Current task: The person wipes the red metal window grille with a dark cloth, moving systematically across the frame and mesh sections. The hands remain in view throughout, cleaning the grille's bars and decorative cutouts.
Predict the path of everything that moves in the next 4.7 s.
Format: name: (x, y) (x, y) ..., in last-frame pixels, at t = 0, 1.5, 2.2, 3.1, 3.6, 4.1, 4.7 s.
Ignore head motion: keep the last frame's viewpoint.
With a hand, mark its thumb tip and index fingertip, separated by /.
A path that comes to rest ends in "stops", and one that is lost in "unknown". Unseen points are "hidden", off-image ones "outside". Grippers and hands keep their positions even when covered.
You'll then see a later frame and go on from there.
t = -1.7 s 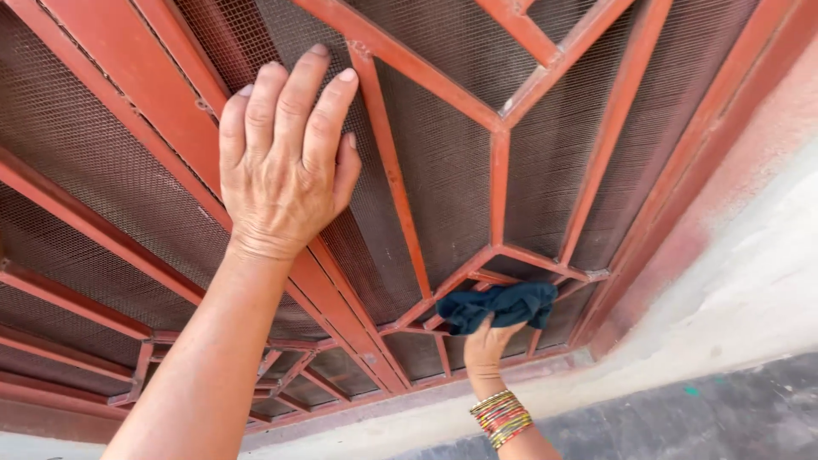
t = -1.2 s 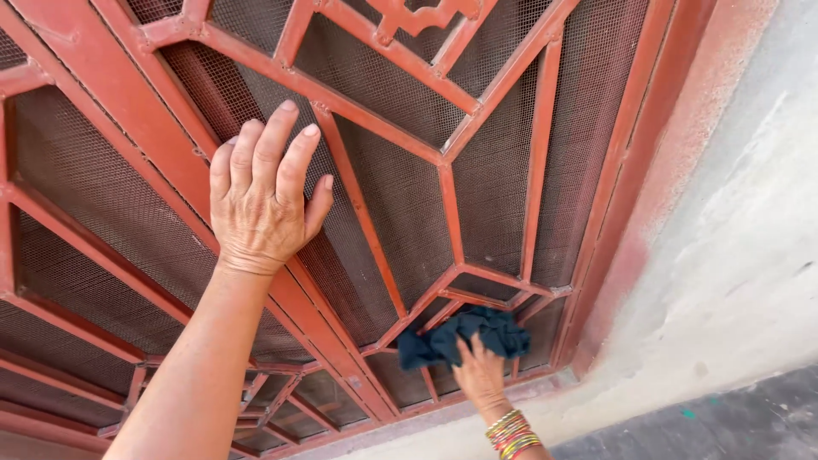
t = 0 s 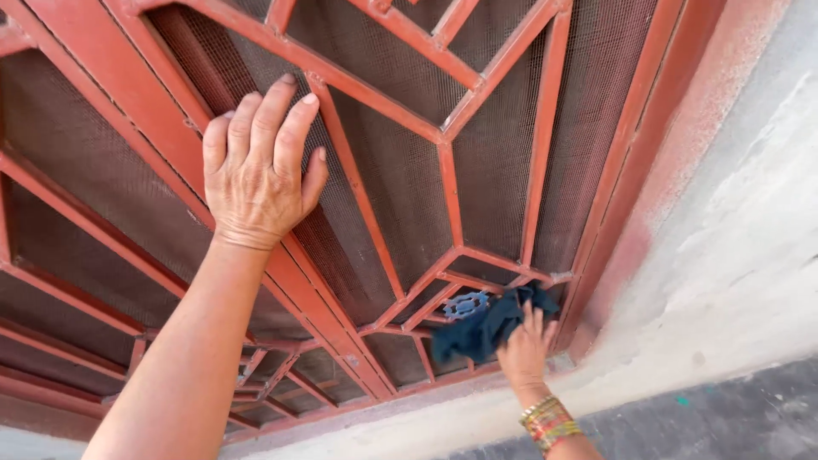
dark teal cloth: (492, 326) (438, 343) (455, 347) (409, 364) (416, 365) (426, 372) (425, 374)
left hand: (319, 142)/(308, 97) (315, 134)/(321, 91) (330, 140)/(322, 92) (319, 136)/(322, 93) (324, 132)/(330, 94) (310, 137)/(300, 106) (307, 127)/(297, 99)
right hand: (503, 345)/(519, 313) (415, 358)/(433, 356) (447, 374)/(460, 355) (413, 354)/(419, 366) (420, 354)/(427, 359) (422, 362)/(434, 362) (426, 360)/(438, 374)

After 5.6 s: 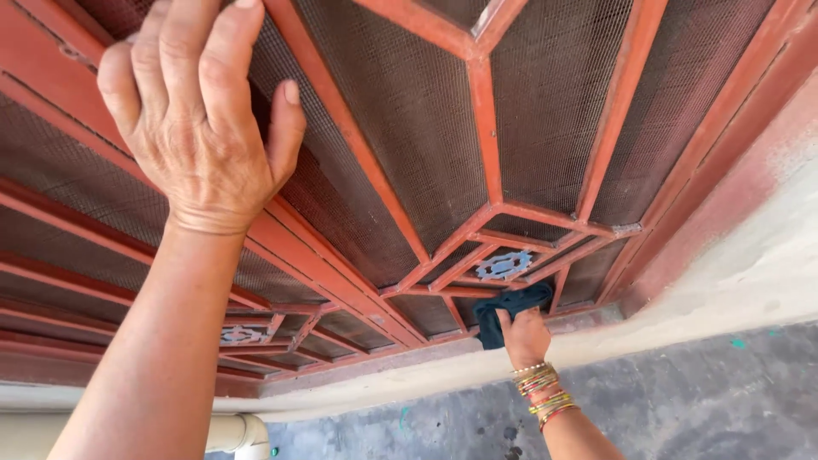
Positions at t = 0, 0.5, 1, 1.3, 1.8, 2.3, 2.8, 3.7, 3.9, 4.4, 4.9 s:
dark teal cloth: (509, 310) (517, 336) (504, 322) (516, 315) (521, 319) (527, 332) (549, 298) (564, 291) (565, 318) (584, 302) (605, 268)
left hand: (284, 78)/(247, 3) (300, 93)/(264, 34) (274, 80)/(246, 26) (284, 77)/(254, 22) (283, 79)/(257, 25) (286, 68)/(262, 7) (268, 58)/outside (291, 79)/(263, 28) (298, 81)/(270, 32) (290, 76)/(265, 22) (278, 67)/(256, 16)
right hand: (498, 308)/(519, 320) (516, 333)/(531, 338) (502, 313)/(520, 332) (507, 315)/(532, 307) (512, 325)/(532, 310) (533, 313)/(547, 318) (554, 296)/(567, 288) (561, 296)/(572, 280) (558, 323)/(582, 313) (586, 294)/(607, 280) (593, 278)/(644, 253)

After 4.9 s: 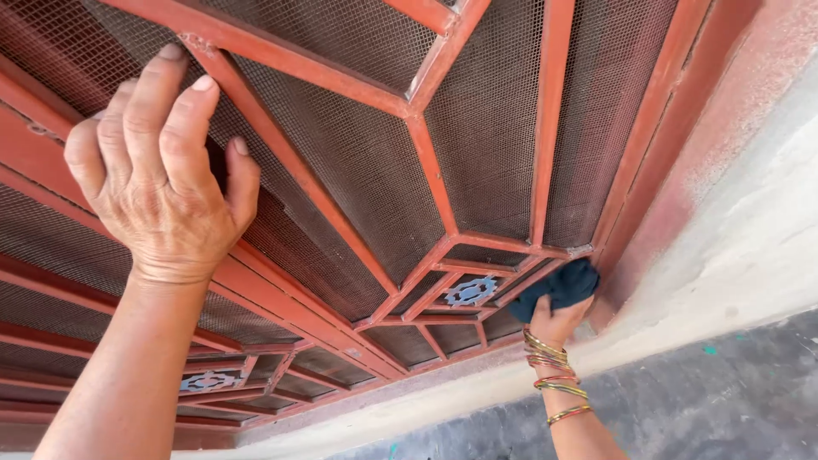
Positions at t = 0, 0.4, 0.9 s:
dark teal cloth: (557, 289) (564, 309) (578, 365)
right hand: (548, 299)/(590, 273) (550, 316)/(567, 311) (579, 341)/(587, 343)

